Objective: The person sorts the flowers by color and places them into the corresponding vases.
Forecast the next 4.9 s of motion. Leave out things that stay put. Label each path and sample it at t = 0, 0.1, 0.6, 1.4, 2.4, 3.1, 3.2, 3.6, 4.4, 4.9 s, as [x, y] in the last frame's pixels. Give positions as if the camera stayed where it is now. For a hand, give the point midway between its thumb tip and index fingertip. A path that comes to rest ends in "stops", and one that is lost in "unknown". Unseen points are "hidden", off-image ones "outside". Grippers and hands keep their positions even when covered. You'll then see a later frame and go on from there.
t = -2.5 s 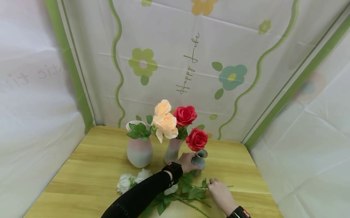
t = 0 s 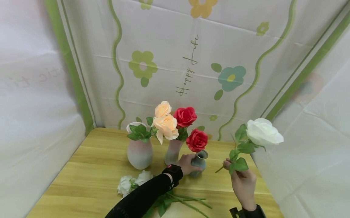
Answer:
white rose: [262, 133] [268, 131] [285, 128] [238, 120] [202, 125] stops
right hand: [230, 167] [232, 166] [232, 153] [211, 150] [207, 153] [212, 164] [209, 168] [193, 191] [174, 201] [177, 201]

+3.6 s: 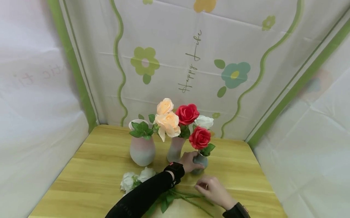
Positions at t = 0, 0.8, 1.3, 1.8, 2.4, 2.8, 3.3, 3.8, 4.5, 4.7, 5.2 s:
white rose: [147, 174] [147, 174] [150, 173] [152, 175] [172, 193] [167, 196] [176, 201] [191, 181] [245, 142] [257, 141] [301, 139]
right hand: [195, 189] [177, 198] [179, 199] [187, 198] [198, 197] [204, 195] [208, 190] [213, 183] [228, 166] unknown

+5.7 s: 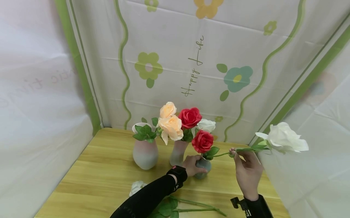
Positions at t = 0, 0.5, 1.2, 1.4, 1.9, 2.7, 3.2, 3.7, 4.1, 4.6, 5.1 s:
white rose: [284, 138] [256, 129] [241, 127] [236, 127] [222, 144] stops
white rose: [137, 187] [137, 187] [137, 187] [137, 187] [137, 187] [137, 187] [137, 187] [139, 186] [141, 187] [156, 209] [162, 208]
right hand: [237, 155] [226, 153] [218, 152] [216, 152] [217, 158] [208, 181] [187, 201] [189, 205] [193, 203] [206, 193] [215, 188]

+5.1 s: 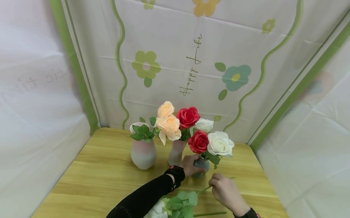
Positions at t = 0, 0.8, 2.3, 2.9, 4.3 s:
white rose: [159, 210] [201, 188] [335, 163] [284, 175] [261, 170]
right hand: [213, 188] [218, 179] [246, 158] [220, 161] [208, 174]

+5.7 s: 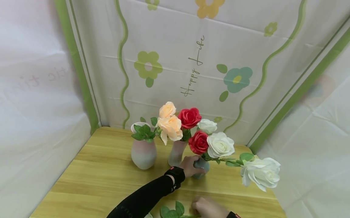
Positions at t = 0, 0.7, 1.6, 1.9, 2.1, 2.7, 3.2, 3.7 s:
white rose: [173, 213] [183, 209] [242, 203] [273, 200] [299, 198] [291, 156] [270, 144] [252, 163]
right hand: outside [205, 203] unknown

